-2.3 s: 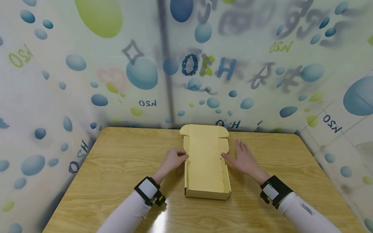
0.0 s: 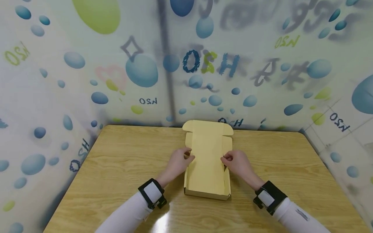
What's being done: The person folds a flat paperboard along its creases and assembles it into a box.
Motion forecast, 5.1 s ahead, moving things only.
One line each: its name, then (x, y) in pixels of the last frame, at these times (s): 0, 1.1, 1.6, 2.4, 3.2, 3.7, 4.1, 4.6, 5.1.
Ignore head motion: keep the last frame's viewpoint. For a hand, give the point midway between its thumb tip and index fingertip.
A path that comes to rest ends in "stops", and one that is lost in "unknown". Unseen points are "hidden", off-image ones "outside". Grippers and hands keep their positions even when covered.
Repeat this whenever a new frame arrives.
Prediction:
tan cardboard box: (207, 162) (209, 162) (209, 162) (211, 156) (212, 153) (212, 153) (209, 160) stops
left hand: (198, 153) (195, 156) (196, 156) (195, 149) (196, 159) (196, 159) (196, 159) (194, 155) (195, 143)
right hand: (227, 160) (241, 142) (229, 135) (232, 136) (235, 135) (235, 137) (236, 150) (234, 154) (237, 154)

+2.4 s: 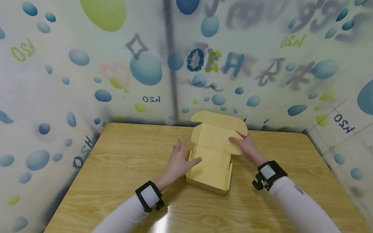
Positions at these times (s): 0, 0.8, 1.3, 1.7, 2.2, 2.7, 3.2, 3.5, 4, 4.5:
left hand: (198, 148) (198, 158) (199, 158) (199, 159) (197, 154) (198, 142) (198, 141) stops
right hand: (235, 135) (238, 134) (238, 137) (239, 150) (238, 153) (240, 154) (242, 151) (242, 139) (242, 145) (240, 148)

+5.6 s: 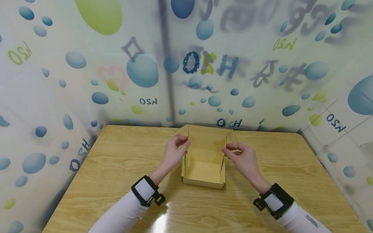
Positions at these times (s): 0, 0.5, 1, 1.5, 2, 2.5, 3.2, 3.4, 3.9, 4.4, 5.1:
tan cardboard box: (205, 158) (205, 161) (203, 166) (204, 167) (204, 167) (204, 167) (203, 169) (203, 169) (203, 175) stops
left hand: (194, 141) (193, 145) (193, 150) (194, 151) (187, 154) (184, 159) (190, 161) (187, 163) (190, 169) (191, 168) (189, 151)
right hand: (228, 148) (229, 153) (228, 162) (229, 160) (231, 167) (231, 167) (227, 167) (225, 172) (225, 174) stops

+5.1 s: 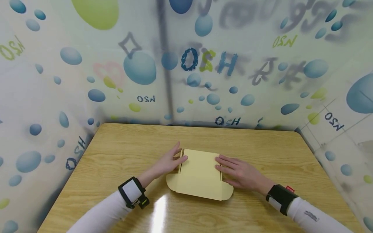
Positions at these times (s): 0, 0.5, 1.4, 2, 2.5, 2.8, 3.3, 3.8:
tan cardboard box: (200, 173) (199, 173) (197, 172) (196, 172) (198, 172) (198, 169) (199, 164) (199, 166)
left hand: (188, 149) (188, 154) (185, 154) (185, 154) (186, 153) (183, 149) (180, 157) (186, 161)
right hand: (223, 174) (223, 173) (224, 177) (216, 168) (215, 170) (218, 166) (217, 168) (216, 170)

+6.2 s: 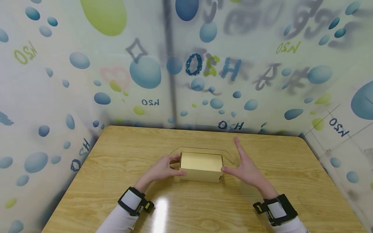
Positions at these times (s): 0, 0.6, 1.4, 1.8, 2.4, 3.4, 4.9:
left hand: (188, 164) (188, 164) (189, 165) (186, 158) (181, 144) (187, 147) (187, 150)
right hand: (233, 151) (232, 158) (228, 158) (227, 159) (226, 158) (224, 157) (217, 158)

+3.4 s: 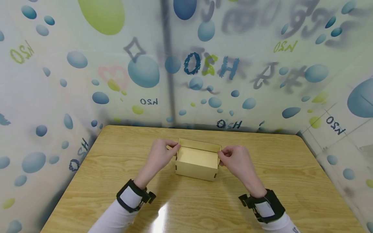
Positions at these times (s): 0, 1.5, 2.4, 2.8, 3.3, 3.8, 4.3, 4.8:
left hand: (185, 146) (186, 149) (190, 150) (191, 152) (191, 155) (191, 157) (191, 159) (190, 161)
right hand: (223, 156) (216, 157) (214, 157) (214, 157) (214, 161) (213, 162) stops

